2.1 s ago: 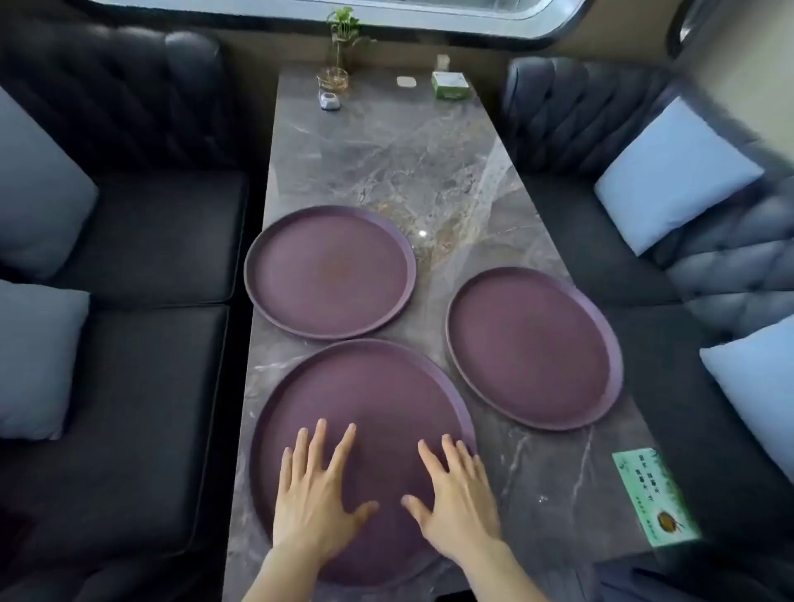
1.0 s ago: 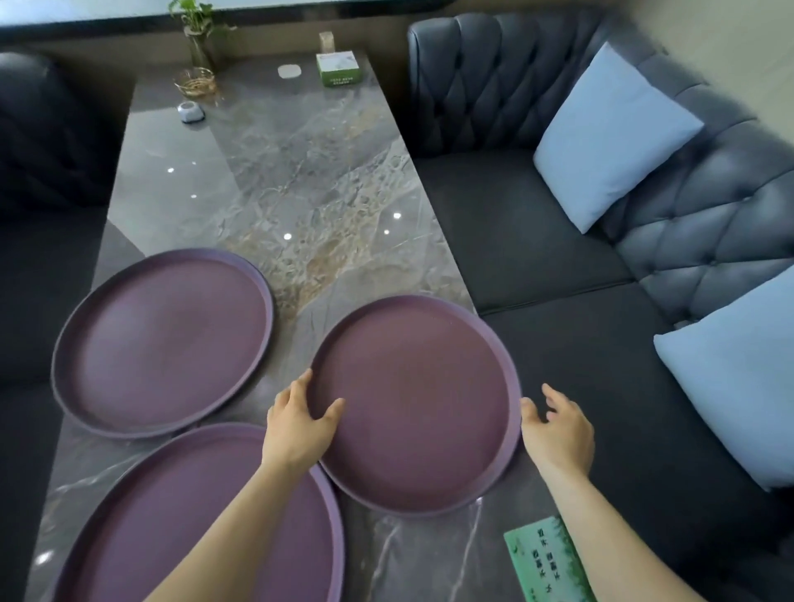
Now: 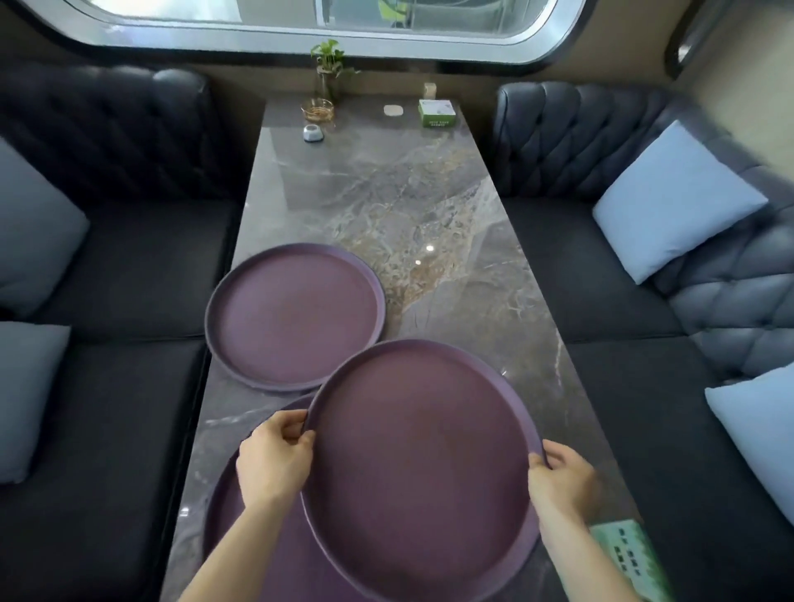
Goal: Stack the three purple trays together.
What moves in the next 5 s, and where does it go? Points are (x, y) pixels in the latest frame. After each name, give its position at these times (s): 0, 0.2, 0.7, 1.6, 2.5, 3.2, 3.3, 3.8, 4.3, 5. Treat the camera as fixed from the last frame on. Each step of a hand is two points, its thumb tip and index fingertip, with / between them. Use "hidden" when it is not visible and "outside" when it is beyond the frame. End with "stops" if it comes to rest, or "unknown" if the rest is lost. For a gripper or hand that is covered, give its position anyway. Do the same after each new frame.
round purple tray: (423, 472) (358, 508) (340, 531) (346, 522) (350, 511) (350, 511) (350, 511) (350, 511) hidden hidden
round purple tray: (295, 317) (295, 317) (295, 317) (295, 317) (294, 316) (307, 346) (312, 364) (321, 484) (326, 529) (326, 528)
left hand: (309, 436)/(310, 415) (229, 486)/(228, 463) (200, 518)/(209, 493) (203, 503)/(211, 485) (220, 340)/(195, 337) (207, 382)/(196, 345) (203, 402)/(195, 359) (202, 499)/(196, 460) (203, 544)/(200, 504) (204, 543)/(201, 504)
right hand: (535, 457)/(540, 446) (467, 503)/(470, 482) (445, 531)/(445, 515) (448, 516)/(448, 503) (379, 314)/(387, 307) (397, 327)/(409, 320) (407, 353)/(417, 347) (434, 482)/(440, 477) (439, 536)/(447, 528) (436, 560)/(450, 539)

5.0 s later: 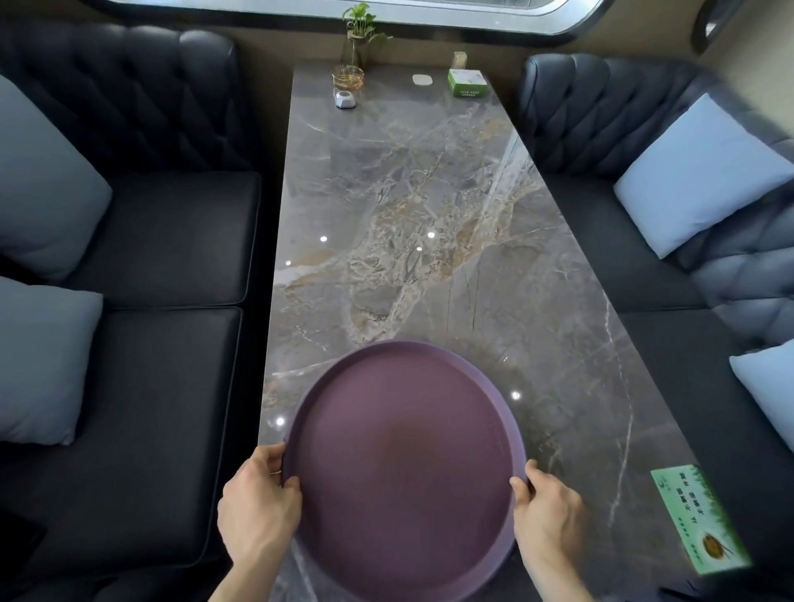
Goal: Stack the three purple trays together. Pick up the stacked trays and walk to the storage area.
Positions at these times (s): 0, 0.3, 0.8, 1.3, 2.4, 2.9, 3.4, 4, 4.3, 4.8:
round purple tray: (403, 472) (403, 470) (407, 470) (379, 361) outside hidden hidden hidden hidden hidden
left hand: (294, 481)/(286, 446) (293, 481)/(284, 446) (315, 443)/(285, 441) (259, 326)/(201, 290) outside unknown
right hand: (513, 500)/(525, 481) (511, 500)/(526, 480) (507, 460)/(527, 465) (504, 313)/(534, 306) outside unknown

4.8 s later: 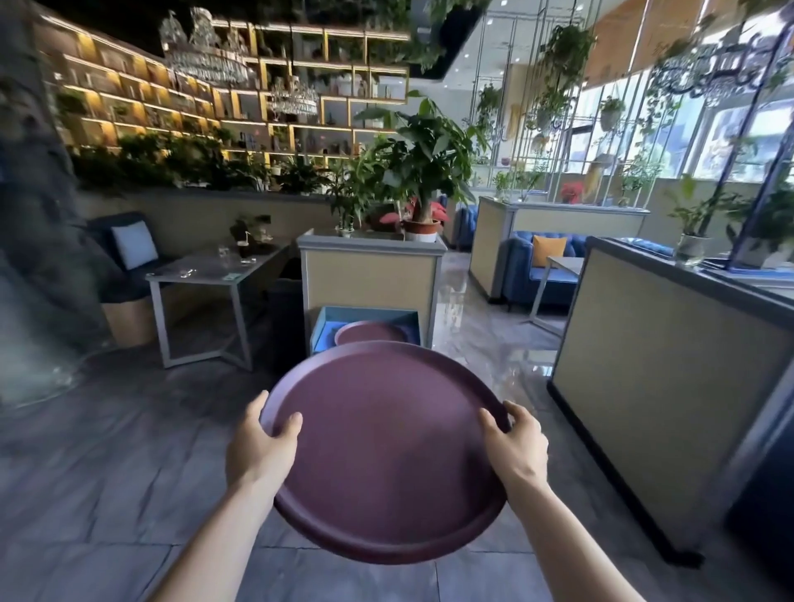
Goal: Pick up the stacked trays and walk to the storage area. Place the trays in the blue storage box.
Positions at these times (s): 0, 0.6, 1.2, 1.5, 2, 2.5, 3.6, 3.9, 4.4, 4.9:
round purple tray: (386, 448) (360, 349) (355, 318) (368, 316) (375, 322) (373, 330) stops
left hand: (296, 410)/(263, 389) (306, 332)/(287, 323) (320, 309)/(307, 301) (336, 313)/(321, 313) (347, 321)/(338, 322) (345, 331)/(336, 333) (343, 335)/(335, 335) (344, 335)/(336, 335) (344, 335)/(335, 334) (361, 334)/(352, 321)
right hand: (483, 412)/(502, 405) (422, 334)/(439, 333) (399, 311)/(411, 312) (409, 313)/(414, 315) (410, 322)/(414, 321) (407, 329)/(409, 327) (406, 335)/(407, 332) (406, 336)/(407, 333) (407, 335)/(407, 333) (401, 335)/(405, 327)

